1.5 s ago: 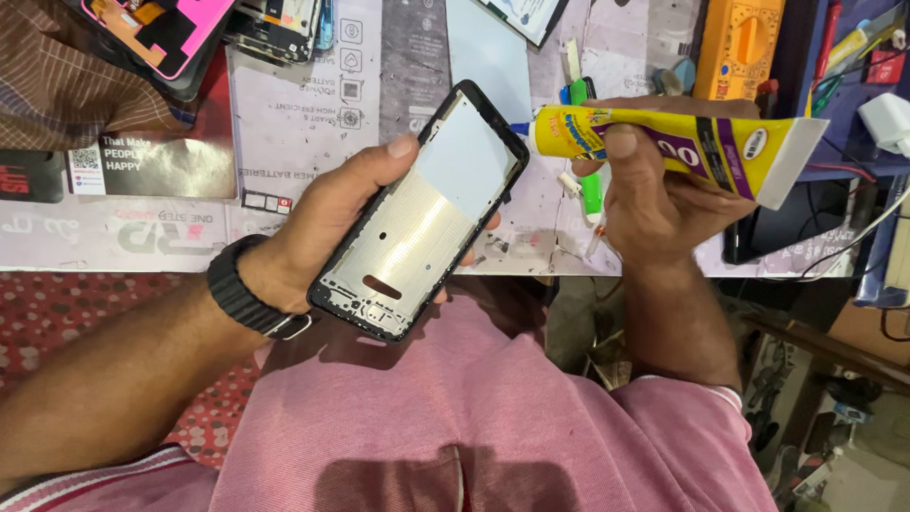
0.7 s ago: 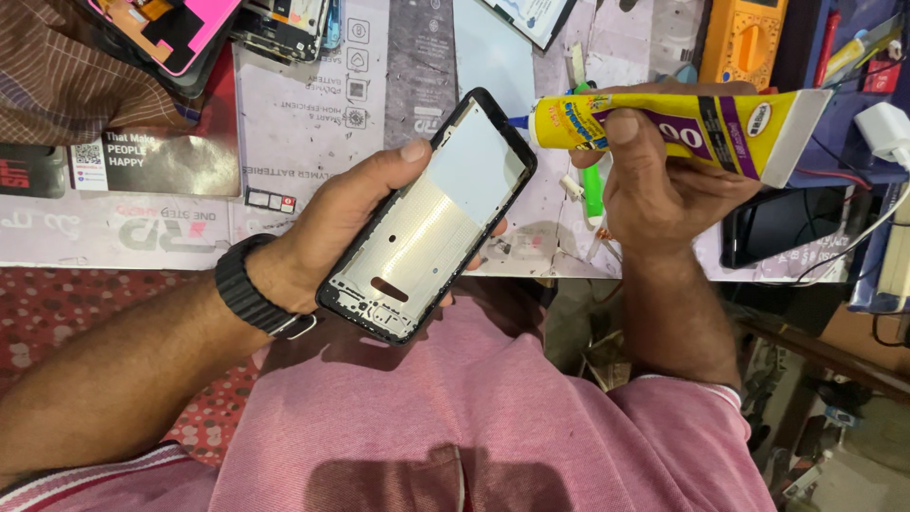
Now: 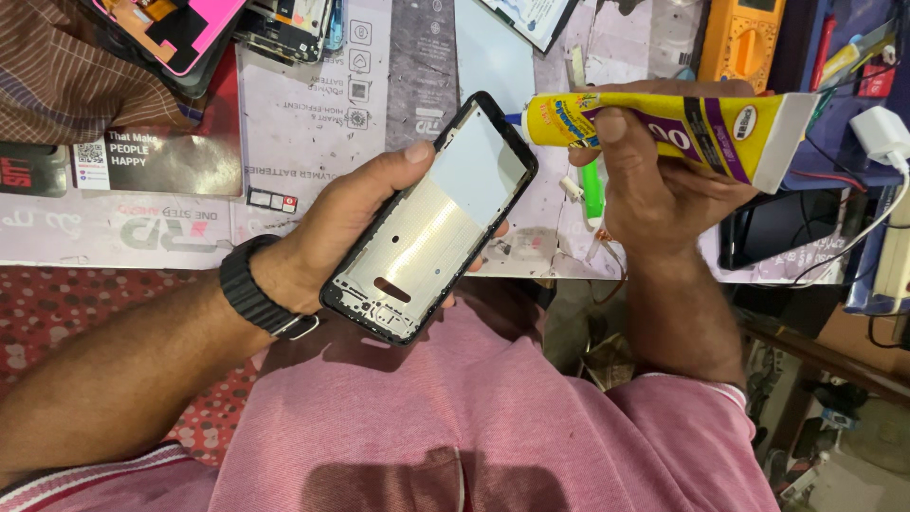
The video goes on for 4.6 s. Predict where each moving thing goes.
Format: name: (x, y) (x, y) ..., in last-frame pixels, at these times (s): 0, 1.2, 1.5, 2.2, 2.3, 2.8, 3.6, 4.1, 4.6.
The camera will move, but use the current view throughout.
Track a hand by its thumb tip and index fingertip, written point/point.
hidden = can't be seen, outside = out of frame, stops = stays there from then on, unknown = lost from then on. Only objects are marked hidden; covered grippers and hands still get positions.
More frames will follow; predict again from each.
yellow glue tube with blue nozzle: (670, 131) (667, 124) (667, 136) (666, 134) (666, 134) (658, 123) (655, 115) (658, 135) (658, 126)
right hand: (621, 108)/(637, 88) (612, 100)/(629, 87) (610, 107)/(625, 92) (613, 108)/(635, 90) (613, 112)/(634, 94) (603, 99)/(633, 77) (599, 94)/(629, 73) (601, 105)/(617, 94) (603, 99)/(623, 85)

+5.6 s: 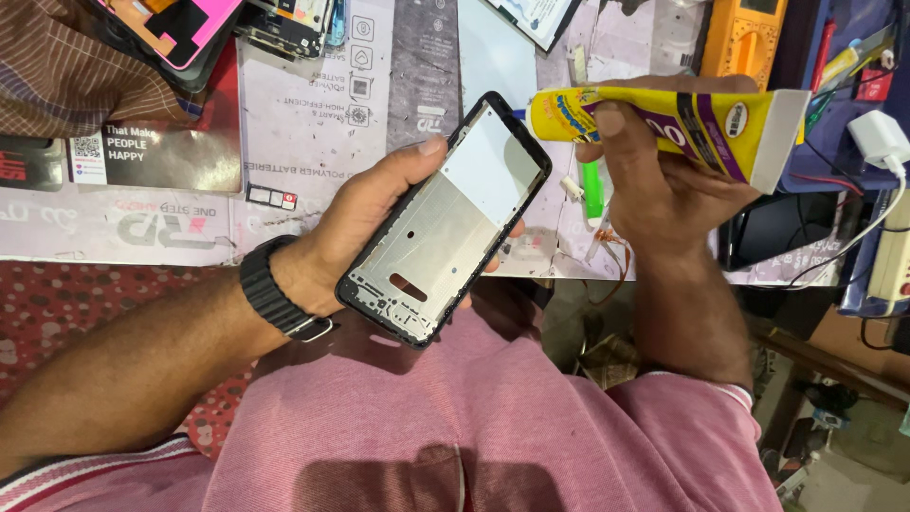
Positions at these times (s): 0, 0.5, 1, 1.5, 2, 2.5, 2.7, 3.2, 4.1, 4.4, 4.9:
black and silver phone frame: (444, 220) (449, 226) (452, 221) (472, 224) (481, 227) (484, 227) (483, 231) (485, 229) (485, 227) stops
yellow glue tube with blue nozzle: (668, 125) (654, 114) (653, 110) (672, 84) (681, 94) (680, 94) (703, 88) (680, 94) (672, 99) (667, 95) (654, 112)
left hand: (432, 141)/(509, 186) (439, 148)/(512, 199) (438, 145)/(518, 181) (447, 140)/(542, 171) (447, 145)/(546, 174) (451, 145)/(546, 179) (447, 149)/(546, 172) (448, 147)/(547, 177) (451, 150)/(548, 172) (450, 148)/(544, 176) (448, 143)/(544, 163)
right hand: (611, 99)/(628, 85) (602, 94)/(631, 75) (603, 89)/(626, 73) (621, 75)/(645, 65) (639, 82)/(681, 69) (632, 84)/(689, 66) (658, 79)/(715, 63) (637, 85)/(682, 72) (624, 87)/(627, 94) (620, 84)/(625, 88) (606, 97)/(611, 106)

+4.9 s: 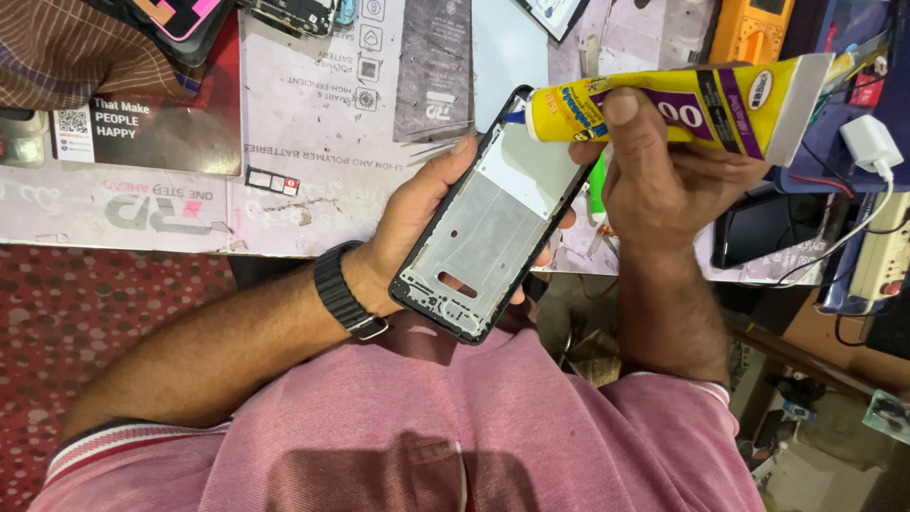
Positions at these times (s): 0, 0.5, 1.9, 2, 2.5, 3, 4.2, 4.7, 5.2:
yellow glue tube with blue nozzle: (678, 110) (669, 119) (665, 117) (665, 118) (662, 125) (653, 133) (666, 122) (669, 120) (659, 133)
right hand: (631, 92)/(633, 101) (623, 103)/(633, 99) (613, 101)/(631, 95) (614, 103)/(630, 96) (612, 107)/(641, 89) (606, 129)/(622, 117) (616, 104)/(625, 101) (616, 107)/(616, 110) (601, 126)/(638, 109)

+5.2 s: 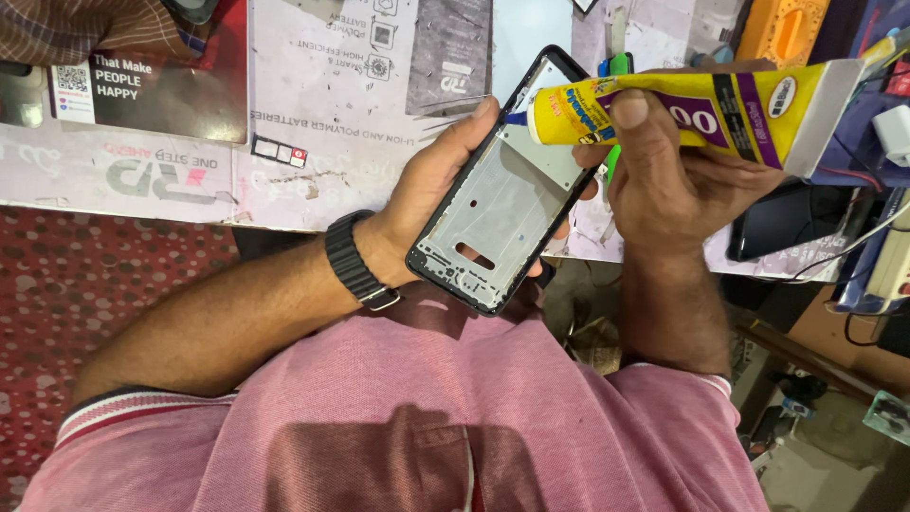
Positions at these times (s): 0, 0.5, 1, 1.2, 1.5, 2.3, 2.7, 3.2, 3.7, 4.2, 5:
black and silver phone frame: (513, 181) (512, 180) (512, 177) (521, 170) (518, 171) (516, 167) (516, 163) (518, 160) (510, 155) (513, 152) (513, 149)
yellow glue tube with blue nozzle: (691, 114) (679, 127) (685, 118) (689, 123) (672, 137) (655, 152) (651, 161) (644, 169) (639, 172) (634, 181) (612, 194)
left hand: (481, 95)/(577, 150) (478, 100)/(576, 149) (480, 91)/(578, 146) (482, 90)/(578, 142) (482, 91)/(570, 146) (480, 91)/(571, 134) (480, 86)/(565, 145) (478, 80)/(565, 142) (475, 83)/(557, 138) (480, 77)/(549, 119) (473, 71)/(533, 113)
right hand: (629, 104)/(668, 87) (623, 121)/(667, 101) (626, 106)/(678, 89) (637, 125)/(714, 110) (615, 123)/(627, 117) (598, 139)/(616, 109) (590, 144)/(608, 123) (580, 151)/(603, 130) (579, 161)/(588, 139) (572, 156)/(591, 144) (544, 177)/(549, 163)

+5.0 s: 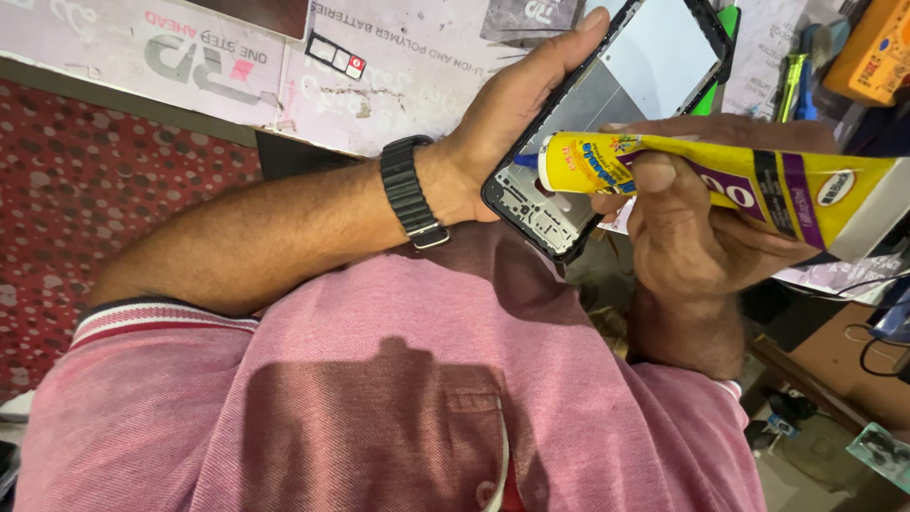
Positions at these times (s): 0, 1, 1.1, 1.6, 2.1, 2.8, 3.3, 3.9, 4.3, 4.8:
yellow glue tube with blue nozzle: (729, 182) (701, 210) (699, 212) (721, 237) (698, 222) (724, 196) (719, 195) (729, 185) (736, 180) (748, 169)
left hand: (591, 17)/(643, 79) (590, 19)/(645, 83) (590, 21)/(649, 86) (597, 16)/(652, 76) (594, 20)/(651, 84) (596, 21)/(653, 88) (597, 19)/(652, 73) (598, 19)/(649, 95) (603, 15)/(665, 79) (602, 19)/(666, 78)
right hand: (654, 150)/(659, 136) (617, 173)/(609, 155) (615, 175)/(610, 157) (636, 209)/(638, 184) (624, 194)/(626, 172) (653, 163)/(679, 138) (644, 162)/(667, 135) (659, 154)/(700, 132) (669, 150)/(708, 139) (681, 137)/(718, 131)

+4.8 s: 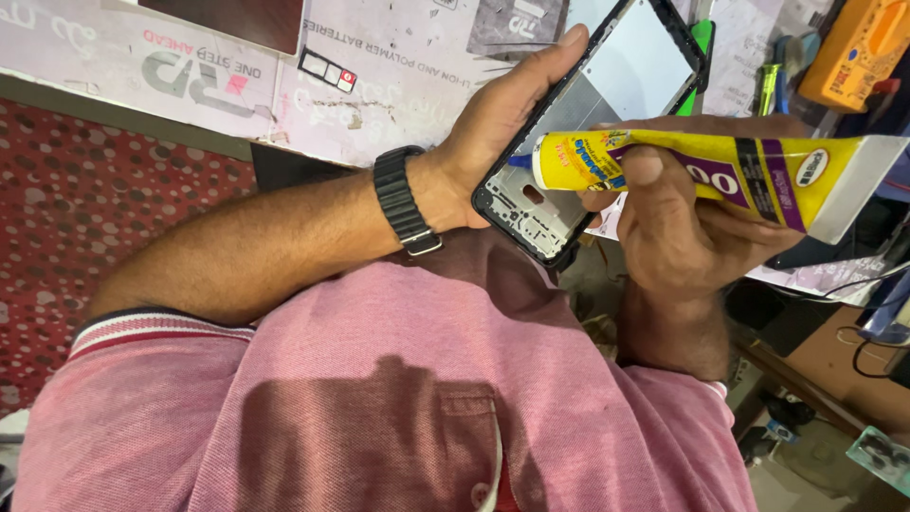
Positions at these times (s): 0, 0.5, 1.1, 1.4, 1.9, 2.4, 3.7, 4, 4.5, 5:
black and silver phone frame: (590, 124) (586, 125) (587, 129) (584, 131) (583, 135) (575, 139) (576, 146) (574, 152) (573, 148) (568, 138)
yellow glue tube with blue nozzle: (715, 172) (720, 161) (734, 146) (732, 141) (748, 129) (766, 111) (844, 43) (853, 35) (859, 32) outside
left hand: (570, 38)/(634, 89) (570, 36)/(643, 92) (571, 35)/(640, 109) (569, 40)/(651, 107) (568, 43)/(645, 101) (562, 47)/(645, 110) (567, 50)/(650, 114) (567, 56)/(645, 119) (564, 53)/(646, 111) (564, 39)/(648, 95)
right hand: (652, 145)/(686, 137) (654, 127)/(688, 119) (667, 124)/(701, 111) (665, 124)/(686, 108) (678, 109)/(710, 90) (699, 87)/(710, 72) (806, 11)/(802, 5) (814, 11)/outside (827, 5)/outside outside

